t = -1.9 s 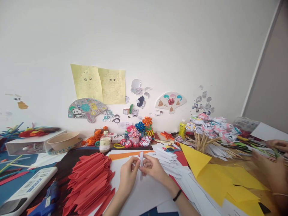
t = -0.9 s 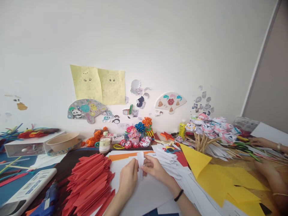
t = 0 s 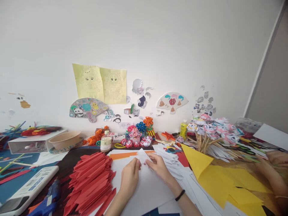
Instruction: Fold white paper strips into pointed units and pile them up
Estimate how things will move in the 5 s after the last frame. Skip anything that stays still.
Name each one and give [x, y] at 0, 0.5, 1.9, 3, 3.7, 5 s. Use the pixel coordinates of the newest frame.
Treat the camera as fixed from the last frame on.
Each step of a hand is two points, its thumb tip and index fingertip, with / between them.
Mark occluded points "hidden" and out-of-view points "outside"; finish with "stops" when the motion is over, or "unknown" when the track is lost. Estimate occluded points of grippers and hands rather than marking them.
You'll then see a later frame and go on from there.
right hand: [145, 160]/[143, 155] [145, 161]/[143, 154] [143, 164]/[143, 165] [148, 160]/[147, 163] [151, 157]/[149, 160] [146, 162]/[144, 165]

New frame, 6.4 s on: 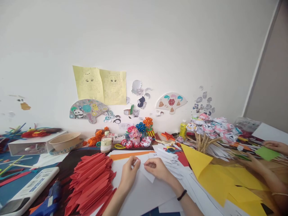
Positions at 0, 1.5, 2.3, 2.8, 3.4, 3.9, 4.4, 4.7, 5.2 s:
white paper strip: [144, 169] [141, 160] [145, 160] [145, 160] [145, 161] [145, 162] [145, 166] stops
left hand: [139, 160]/[139, 163] [130, 154]/[129, 155] [139, 158]/[137, 162] [141, 161]/[140, 160] [145, 164]/[145, 162] [143, 163]/[145, 163] [142, 162]/[143, 166] [140, 159]/[141, 167] [140, 159]/[140, 168]
right hand: [145, 167]/[143, 168] [153, 164]/[152, 168] [145, 164]/[143, 158] [145, 161]/[143, 159] [146, 162]/[143, 162] [146, 162]/[144, 163] [145, 163]/[148, 168] [145, 165]/[145, 167] [147, 162]/[146, 164]

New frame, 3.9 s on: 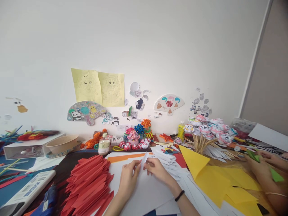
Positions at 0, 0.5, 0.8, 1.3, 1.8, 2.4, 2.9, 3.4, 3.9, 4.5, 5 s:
left hand: [140, 165]/[142, 165] [139, 164]/[140, 168] [137, 161]/[138, 169] [137, 161]/[137, 170] [138, 161]/[135, 172] [141, 163]/[139, 172] [138, 160]/[137, 171] [134, 158]/[137, 161] [134, 158]/[140, 161] [134, 158]/[140, 161] [132, 158]/[136, 163]
right hand: [143, 164]/[141, 165] [143, 164]/[145, 170] [142, 167]/[142, 169] [144, 164]/[143, 166] [145, 163]/[143, 166] [146, 160]/[146, 164] [147, 158]/[147, 163] [145, 164]/[146, 167] [144, 168]/[143, 166] [144, 168]/[144, 169] [146, 166]/[148, 167]

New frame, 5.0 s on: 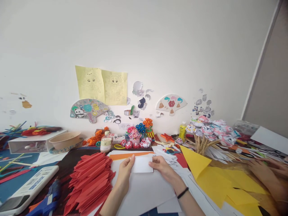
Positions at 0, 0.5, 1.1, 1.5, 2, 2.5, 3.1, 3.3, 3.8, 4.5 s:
left hand: [136, 156]/[139, 161] [135, 155]/[135, 161] [139, 158]/[137, 155] [139, 160]/[132, 165] [138, 158]/[139, 157] [136, 163]/[140, 159] [138, 159]/[138, 159] [142, 163]/[142, 164] [143, 166]/[143, 169] [146, 167]/[145, 170]
right hand: [149, 164]/[151, 166] [150, 161]/[156, 166] [150, 157]/[150, 159] [151, 157]/[151, 155] [153, 156]/[152, 153] [152, 155]/[148, 156] [147, 164]/[145, 163] [146, 165]/[146, 165] [146, 167]/[145, 167] [145, 169]/[145, 168]

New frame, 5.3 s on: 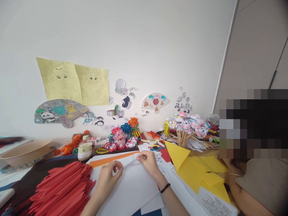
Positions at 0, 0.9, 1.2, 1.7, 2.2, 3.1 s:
white paper strip: [128, 163] [129, 177] [126, 170] [128, 162] [132, 161] [130, 163]
left hand: [122, 167]/[122, 170] [125, 170]/[125, 173] [117, 165]/[118, 168] [123, 163]/[123, 165] [129, 170]/[129, 167] [123, 165]/[126, 170]
right hand: [137, 158]/[136, 158] [131, 174]/[127, 175] [134, 173]/[132, 176] [128, 168]/[125, 160] [130, 164]/[128, 162] [130, 163]/[131, 168]

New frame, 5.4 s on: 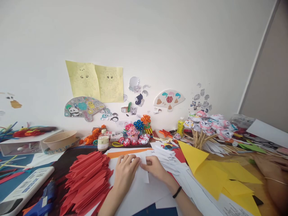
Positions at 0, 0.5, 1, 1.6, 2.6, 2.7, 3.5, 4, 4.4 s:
white paper strip: [143, 169] [144, 165] [143, 171] [144, 172] [144, 172] [144, 172] [145, 170] [145, 173] [145, 175]

